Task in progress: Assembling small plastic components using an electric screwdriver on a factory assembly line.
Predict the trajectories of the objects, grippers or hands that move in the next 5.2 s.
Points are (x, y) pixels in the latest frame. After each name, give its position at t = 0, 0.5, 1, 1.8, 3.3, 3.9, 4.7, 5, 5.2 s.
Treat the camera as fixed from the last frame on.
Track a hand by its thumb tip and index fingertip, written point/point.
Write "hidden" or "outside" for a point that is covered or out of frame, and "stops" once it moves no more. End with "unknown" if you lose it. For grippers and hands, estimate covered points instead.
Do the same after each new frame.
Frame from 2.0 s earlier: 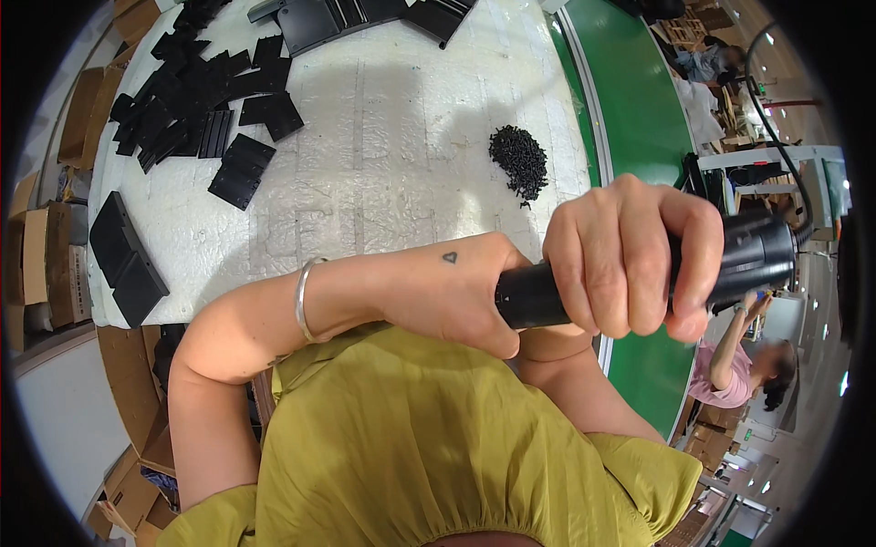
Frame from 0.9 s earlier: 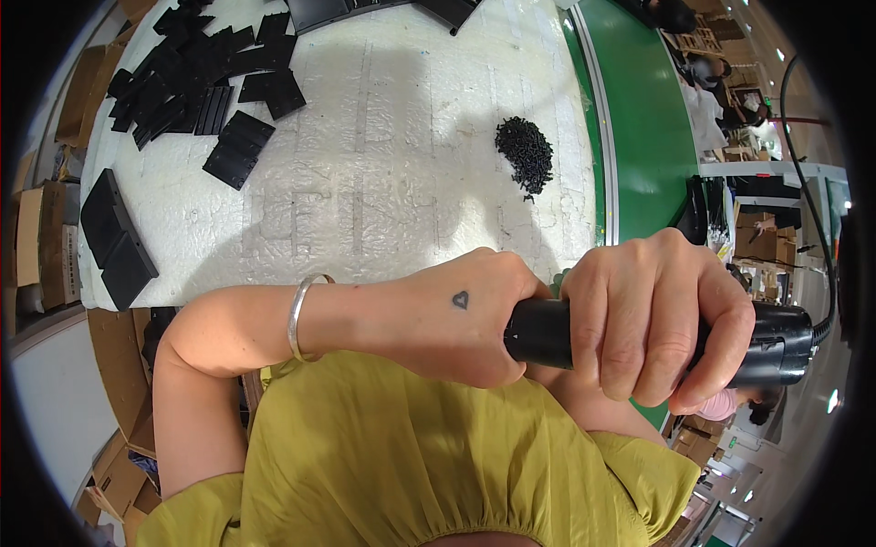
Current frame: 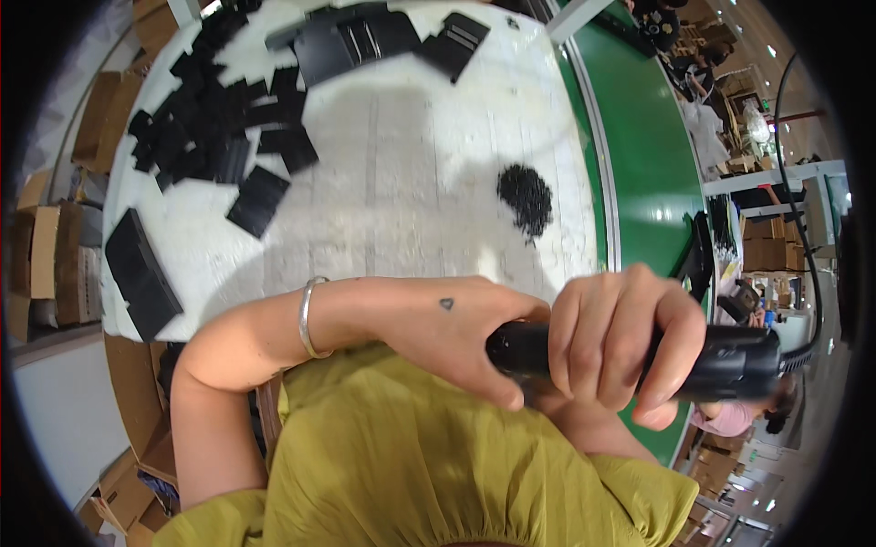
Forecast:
black electric screwdriver: (637, 356) (597, 319) (636, 304) (652, 243) (707, 308) (672, 301) (652, 270) (651, 278) (643, 279)
black plastic base panel with metal rods: (356, 46) (368, 19) (388, 32) (457, 250) (433, 281) (433, 281) (430, 258) stops
small black plastic cover plate: (297, 149) (297, 149) (297, 149) (297, 149) (297, 149) (297, 149) (408, 261) stops
left hand: (509, 391)/(525, 348) (394, 30)/(380, 4) (361, 84)/(375, 13) (428, 278)/(450, 214) (546, 222)/(602, 203) (502, 256)/(590, 224) (400, 255)/(417, 234) (414, 263)/(434, 240) (408, 265)/(436, 234)
right hand: (654, 421)/(651, 399) (542, 335)/(556, 306) (600, 329)/(615, 286) (638, 231)/(648, 204) (715, 342)/(741, 296) (701, 333)/(728, 283) (713, 298)/(739, 231) (706, 309)/(733, 239) unknown

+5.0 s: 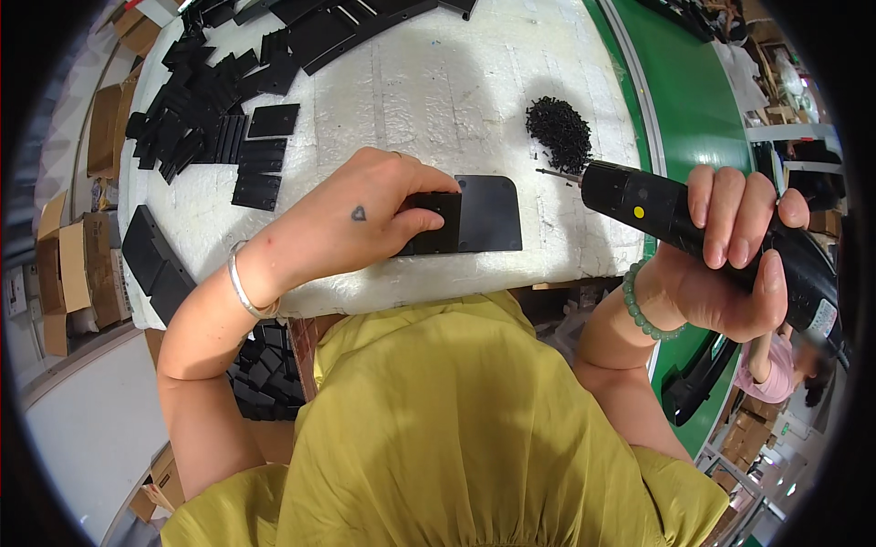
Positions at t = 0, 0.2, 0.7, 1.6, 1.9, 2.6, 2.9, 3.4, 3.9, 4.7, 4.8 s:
black electric screwdriver: (709, 235) (702, 237) (671, 244) (512, 227) (494, 225) (451, 224) (441, 229) (676, 117) (712, 171) (703, 303) (691, 295)
black plastic base panel with metal rods: (452, 219) (452, 218) (433, 222) (434, 244) (432, 246) (427, 251) (426, 251) (429, 202) (355, 196) stops
small black plastic cover plate: (435, 223) (436, 222) (433, 220) hidden hidden hidden hidden (431, 203) hidden hidden hidden
left hand: (435, 219)/(456, 192) (430, 222)/(458, 185) (427, 221)/(449, 133) (454, 227)/(443, 191) unknown

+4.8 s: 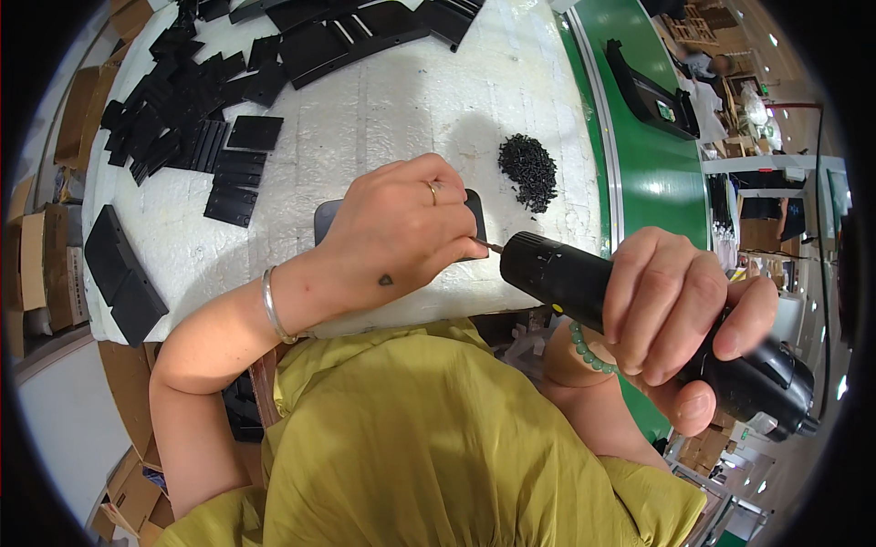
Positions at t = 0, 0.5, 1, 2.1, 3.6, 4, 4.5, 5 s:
black electric screwdriver: (660, 325) (623, 328) (548, 329) (496, 324) (492, 190) (517, 180) (537, 177) (592, 186)
black plastic base panel with metal rods: (333, 223) (333, 223) (410, 233) (412, 230) (345, 187) (114, 304) (116, 413) hidden
black plastic panel with fitted cover: (123, 272) (123, 272) (123, 272) (123, 272) (123, 272) (123, 272) (119, 369) hidden
small black plastic cover plate: hidden hidden (412, 228) (417, 222) (354, 158) (105, 314) hidden hidden
left hand: (475, 257)/(458, 241) (449, 266)/(464, 218) (421, 241)/(400, 192) (422, 239)/(401, 203) (302, 294)/(307, 273) (125, 356)/(130, 343) (141, 438)/(135, 422) (137, 243)/(126, 219)
right hand: (676, 409)/(730, 344) (644, 409)/(704, 330) (543, 385)/(585, 283) (462, 360)/(506, 284) (421, 249)/(418, 162) (522, 147)/(496, 107) (527, 164)/(503, 118) (527, 192)/(551, 119)

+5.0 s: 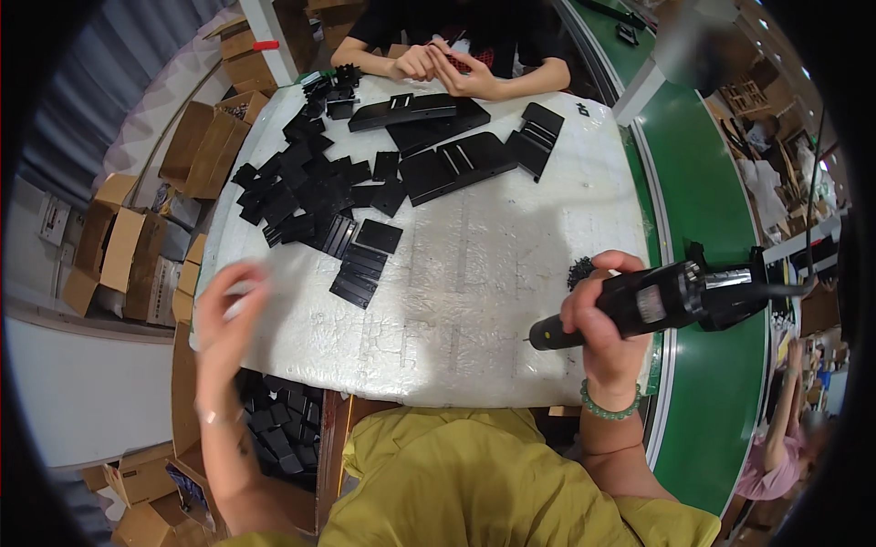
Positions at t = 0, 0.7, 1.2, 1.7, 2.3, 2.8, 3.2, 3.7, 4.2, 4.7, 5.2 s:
black electric screwdriver: (623, 306) (659, 362) (701, 344) (695, 331) (699, 380) (654, 435) (663, 407) (662, 400) (659, 401) (652, 398) (605, 376)
black plastic base panel with metal rods: (456, 165) (457, 168) (484, 245) (499, 335) (495, 339) (495, 339) (495, 339) (495, 339) (495, 339) (497, 343) (500, 348)
small black plastic cover plate: (379, 237) (379, 237) (379, 237) (379, 237) (379, 237) (379, 237) (378, 236) (465, 288) (497, 340) stops
left hand: (263, 295)/(256, 273) (445, 192)/(445, 137) (459, 280)/(490, 217) (497, 355)/(532, 293) (564, 348)/(571, 334) (563, 364)/(570, 343) (380, 237)/(374, 218) (459, 275)/(464, 260) (498, 334)/(497, 319) (498, 335)/(507, 284) (505, 361)/(499, 324)
right hand: (575, 313)/(598, 255) (641, 372)/(664, 318) (705, 332)/(716, 293) (685, 311)/(693, 286) (735, 404)/(758, 340) (650, 490)/(701, 445) (674, 442)/(711, 391) (684, 439)/(721, 380) (682, 435)/(712, 379) (670, 441)/(704, 383) (607, 402)/(635, 320)

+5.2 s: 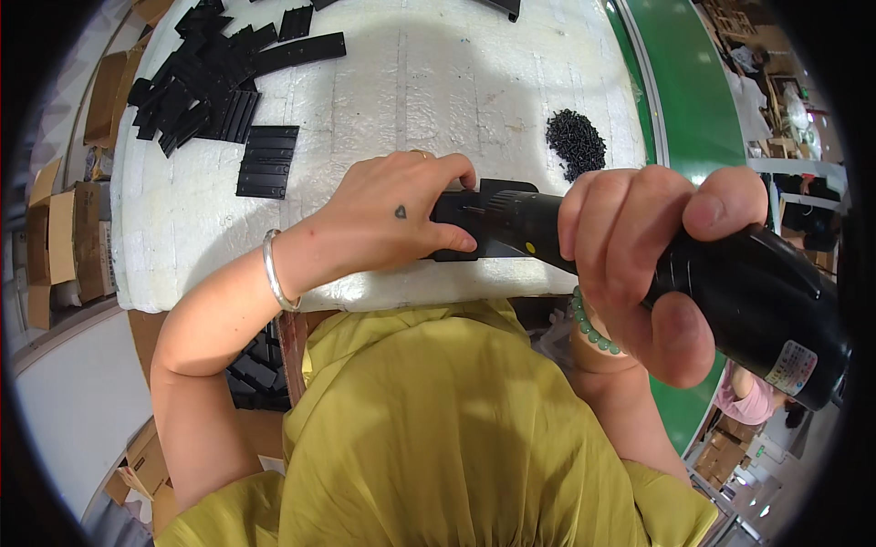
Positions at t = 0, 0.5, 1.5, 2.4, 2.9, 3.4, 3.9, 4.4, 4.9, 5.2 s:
black electric screwdriver: (664, 273) (587, 278) (702, 163) (746, 273) (717, 331) (629, 310) (571, 328) (694, 287) (572, 154) (583, 192)
black plastic base panel with metal rods: (463, 222) (457, 229) (458, 196) (393, 186) (393, 186) (452, 199) (454, 205) (446, 163) (470, 139) (462, 192)
small black plastic cover plate: (456, 219) (454, 210) (449, 191) hidden hidden (452, 193) (457, 198) (436, 159) (333, 158) (273, 162)
left hand: (471, 240)/(460, 191) (470, 236)/(455, 191) (467, 220)/(464, 145) (548, 207)/(539, 192) (514, 230)/(538, 189) (452, 210)/(444, 155) (454, 219)/(446, 174) (453, 178)/(438, 131) (436, 138)/(443, 93) (304, 144)/(355, 170)
right hand: (669, 325)/(711, 175) (546, 304)/(607, 190) (694, 129)/(694, 108) (794, 339)/(822, 261) (730, 424)/(790, 349) (613, 363)/(661, 246) (508, 367)/(577, 303) (682, 303)/(700, 187) (492, 168)/(499, 118) (503, 237)/(519, 161)

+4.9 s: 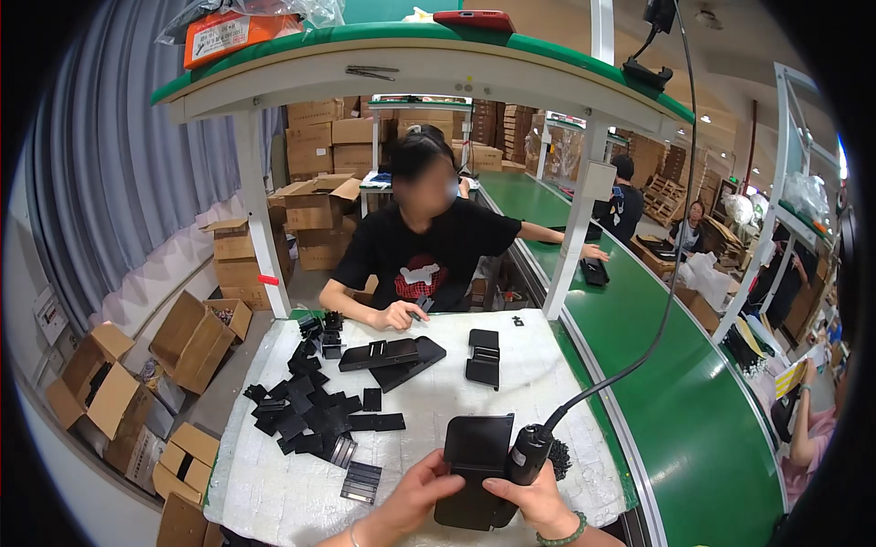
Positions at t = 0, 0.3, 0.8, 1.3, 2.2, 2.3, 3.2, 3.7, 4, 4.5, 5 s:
black electric screwdriver: (524, 465) (531, 479) (545, 462) (553, 462) (629, 456) (630, 451) (622, 443) (636, 441) (635, 450) (603, 469) (600, 470)
black plastic base panel with metal rods: (476, 472) (475, 495) (318, 473) (247, 488) stops
black plastic base panel with metal rods: (408, 364) (408, 364) (408, 364) (408, 364) (443, 449) (467, 491) (483, 518) stops
small black plastic cover plate: (409, 484) (374, 482) (316, 473) hidden hidden hidden hidden hidden hidden hidden hidden
left hand: (460, 474)/(461, 452) (399, 477)/(422, 490) (294, 511)/(291, 498) (349, 441)/(339, 412) (420, 475)/(439, 421) (439, 515)/(466, 462) (489, 525)/(505, 479) (547, 468)/(545, 459) (547, 472)/(543, 462) (473, 462)/(473, 438) (369, 493)/(347, 476)
right hand: (486, 482)/(488, 460) (496, 509)/(499, 477) (525, 469)/(522, 436) (521, 469)/(533, 440) (629, 450)/(638, 418) (628, 444)/(638, 412) (618, 435)/(623, 405) (644, 431)/(653, 395) (648, 451)/(661, 409) (614, 474)/(634, 432) (618, 468)/(623, 426)

